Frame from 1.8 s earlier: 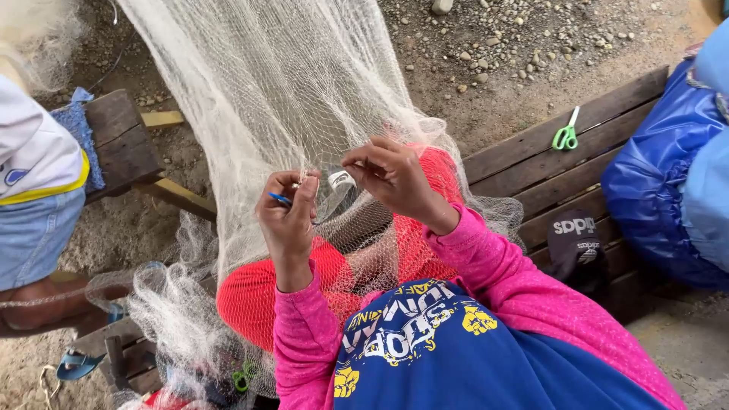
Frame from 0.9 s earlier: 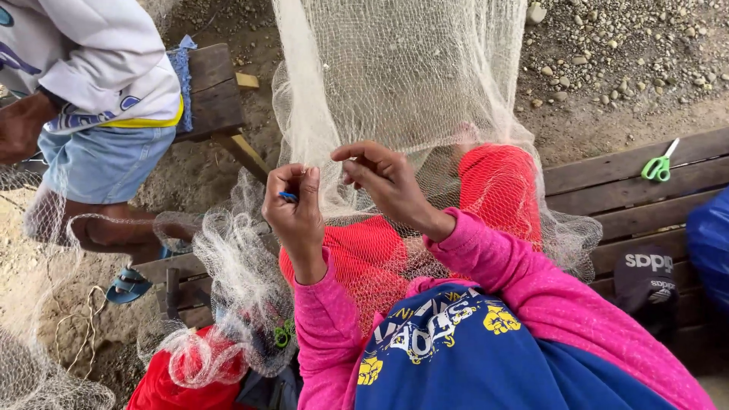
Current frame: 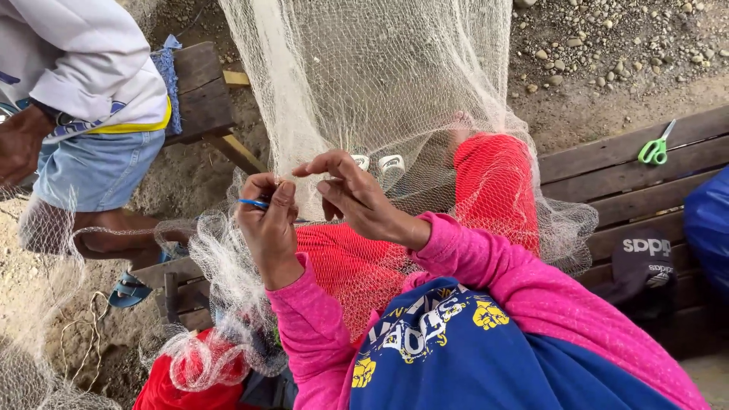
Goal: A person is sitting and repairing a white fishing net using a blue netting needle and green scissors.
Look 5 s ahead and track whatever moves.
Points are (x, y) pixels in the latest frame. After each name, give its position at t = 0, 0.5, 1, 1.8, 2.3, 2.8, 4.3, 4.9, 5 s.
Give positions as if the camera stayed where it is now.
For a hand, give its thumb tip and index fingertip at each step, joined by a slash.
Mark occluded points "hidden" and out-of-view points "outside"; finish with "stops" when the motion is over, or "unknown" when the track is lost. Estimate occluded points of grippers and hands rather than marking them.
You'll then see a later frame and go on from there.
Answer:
blue netting needle: (264, 206) (269, 216) (286, 206) (306, 200) (309, 190) (342, 176) (450, 224) (469, 234) (470, 238)
white fishing net: (359, 142) (360, 147) (366, 152) (381, 150) (388, 148) (386, 147) (408, 131) stops
left hand: (286, 183)/(284, 185) (272, 193)/(270, 189) (281, 187)/(283, 181) (309, 179)/(307, 171) (320, 161)/(318, 161) (363, 149)/(361, 153) (477, 211)/(489, 209) (498, 220)/(507, 221) (498, 226)/(506, 232)
right hand: (323, 181)/(309, 170) (336, 186)/(316, 185) (323, 175)/(311, 150) (341, 140)/(362, 104) (411, 117)/(404, 119) (414, 154)/(408, 161) (448, 132)/(452, 124) (454, 141)/(455, 135) (448, 159)/(453, 152)

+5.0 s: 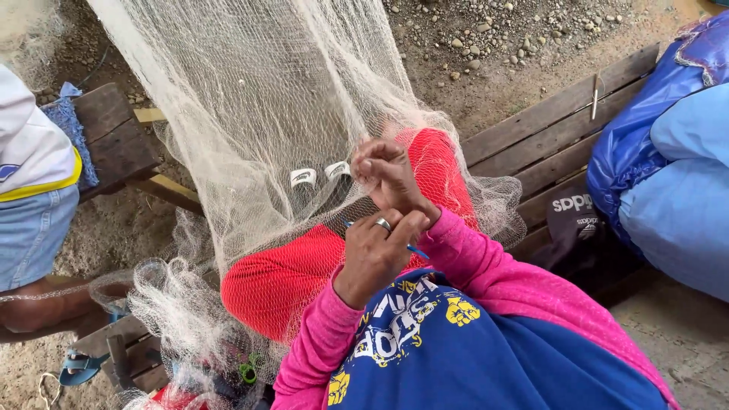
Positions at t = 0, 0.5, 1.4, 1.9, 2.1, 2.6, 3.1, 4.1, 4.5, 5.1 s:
blue netting needle: (387, 238) (402, 252) (426, 234) (433, 249) (430, 246) (429, 247) (390, 228) (326, 185) (330, 180) (333, 175)
white fishing net: (308, 142) (316, 152) (312, 146) (321, 148) (318, 143) (317, 149) (319, 146) (328, 144) (328, 149) (331, 143)
left hand: (410, 221)/(420, 225) (433, 242)/(437, 238) (450, 224)/(459, 199) (448, 240)/(462, 219) (452, 238)/(461, 219) (448, 237)/(457, 226) (414, 235)/(442, 213) (321, 194)/(333, 178) (330, 185)/(338, 171) (334, 178)/(330, 174)
right hand: (358, 164)/(361, 157) (352, 166)/(351, 165) (379, 131)/(378, 122) (358, 162)/(356, 157) (353, 159)/(349, 155) (347, 168)/(345, 161) (354, 158)/(348, 164) (347, 179)/(341, 181) (336, 183)/(334, 181) (334, 195)/(336, 192)

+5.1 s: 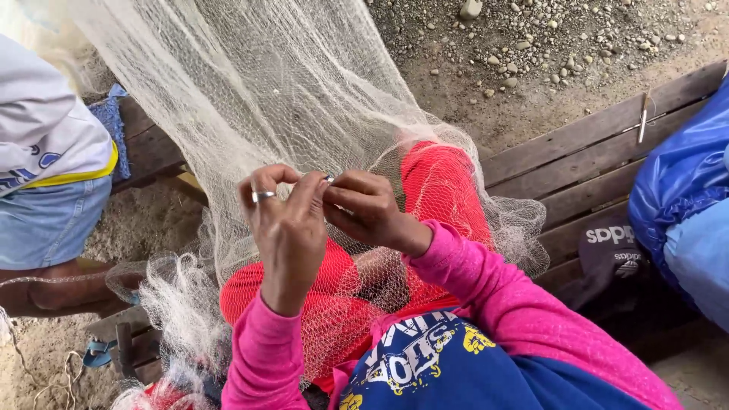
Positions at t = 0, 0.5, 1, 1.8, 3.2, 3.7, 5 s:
blue netting needle: (319, 182) (289, 76) (311, 186) (259, 149) (357, 251) (369, 267) (301, 191)
white fishing net: (319, 148) (328, 147) (325, 137) (325, 146) (313, 155) (305, 159) (310, 153)
left hand: (318, 185)/(317, 181) (290, 66)/(284, 73) (330, 173)/(352, 175) (288, 152)/(299, 148) (385, 275)/(392, 277) (418, 289)/(425, 294) (293, 194)/(304, 181)
right hand: (320, 203)/(321, 201) (315, 180)/(329, 185) (330, 172)/(341, 185) (329, 171)/(327, 165) (330, 189)/(327, 190) (337, 174)/(336, 174) (352, 160)/(347, 176)

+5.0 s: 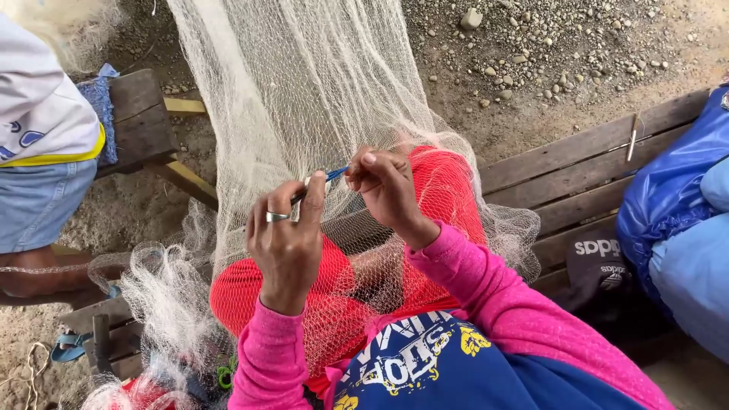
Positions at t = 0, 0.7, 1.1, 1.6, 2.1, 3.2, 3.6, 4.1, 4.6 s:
blue netting needle: (317, 186) (341, 167) (336, 174) (327, 91) (356, 85) (284, 172) (369, 222) (383, 248) (349, 255)
white fishing net: (325, 148) (324, 145) (324, 138) (342, 134) (334, 131) (314, 131) (307, 134) (297, 140) (293, 141)
left hand: (308, 189)/(320, 176) (332, 181)/(345, 165) (336, 176)/(337, 171) (329, 87)/(321, 93) (352, 93)/(365, 77) (328, 192)/(341, 181) (394, 263)/(406, 264) (426, 291)/(425, 294) (405, 268)/(411, 265)
right hand: (366, 158)/(360, 174) (344, 176)/(337, 178) (339, 188)/(336, 194) (332, 180)/(349, 188) (346, 157)/(353, 167) (355, 168)/(344, 167) (359, 175)/(345, 180) (352, 183)/(346, 183) (359, 152)/(357, 155)

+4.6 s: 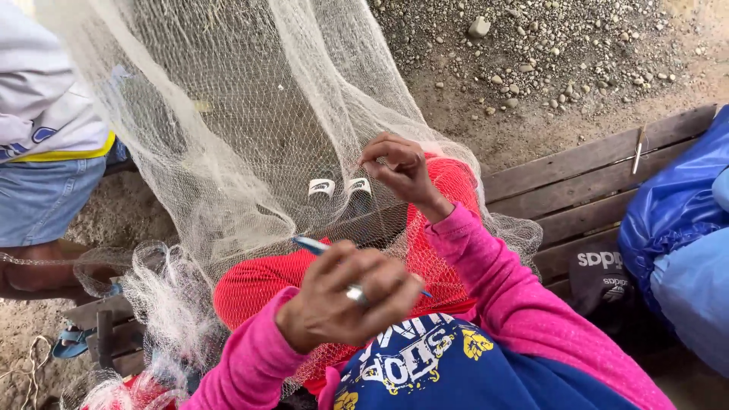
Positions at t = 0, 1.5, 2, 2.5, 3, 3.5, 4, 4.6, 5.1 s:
blue netting needle: (355, 264) (260, 241) (276, 256) (273, 234) (355, 156) (375, 138) (363, 154) (370, 157) (376, 129)
white fishing net: (302, 148) (293, 155) (270, 140) (263, 130) (220, 134) (210, 162) (201, 184) (200, 154) (188, 141)
left hand: (410, 279)/(416, 276) (265, 246)/(269, 235) (285, 259)/(283, 247) (278, 234)/(273, 230) (127, 359)/(126, 356) (227, 388)/(227, 390) (229, 387)/(226, 385) (232, 366)/(217, 370) (231, 395)/(219, 387)
right hand: (366, 160)/(364, 164) (358, 144)/(354, 145) (343, 167)/(337, 160) (295, 261)/(272, 233) (352, 161)/(343, 158) (371, 137)/(363, 134) (358, 153)/(348, 150) (364, 159)/(356, 160) (380, 123)/(376, 130)

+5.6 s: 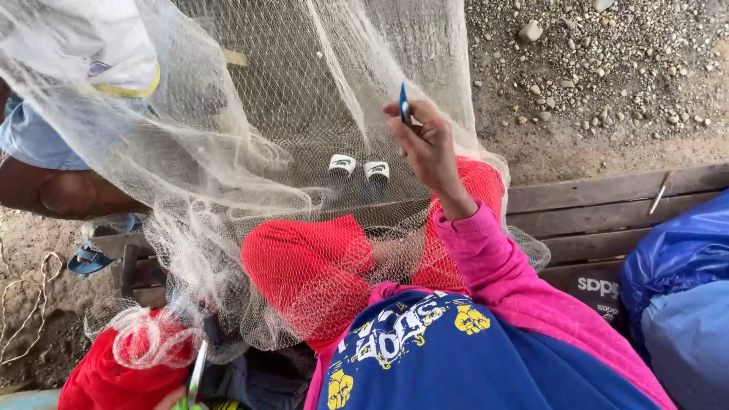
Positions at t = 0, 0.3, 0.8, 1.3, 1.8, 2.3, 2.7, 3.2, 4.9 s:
blue netting needle: (404, 114) (389, 141) (414, 145) (422, 152) (415, 153) (442, 154) (421, 177) (412, 188) (393, 202)
green-handled scissors: (194, 387) (336, 239) (380, 184) (386, 178) (379, 181) (194, 303) (228, 340) (242, 378) (285, 379)
white fishing net: (319, 137) (331, 141) (359, 127) (363, 125) (355, 130) (340, 135) (338, 155) stops
left hand: (227, 383)/(219, 351) (331, 261)/(323, 230) (373, 210)/(369, 183) (371, 203)/(371, 175) (362, 203)/(365, 173) (204, 320)/(186, 307) (232, 348)/(214, 352) (247, 385)/(229, 382) unknown
right hand: (392, 123)/(390, 111) (377, 153)/(372, 147) (397, 154)/(395, 148) (403, 152)/(405, 148) (396, 155)/(398, 151) (428, 148)/(422, 148) (408, 185)/(399, 179) (398, 193)/(390, 193) (386, 206)/(376, 199)

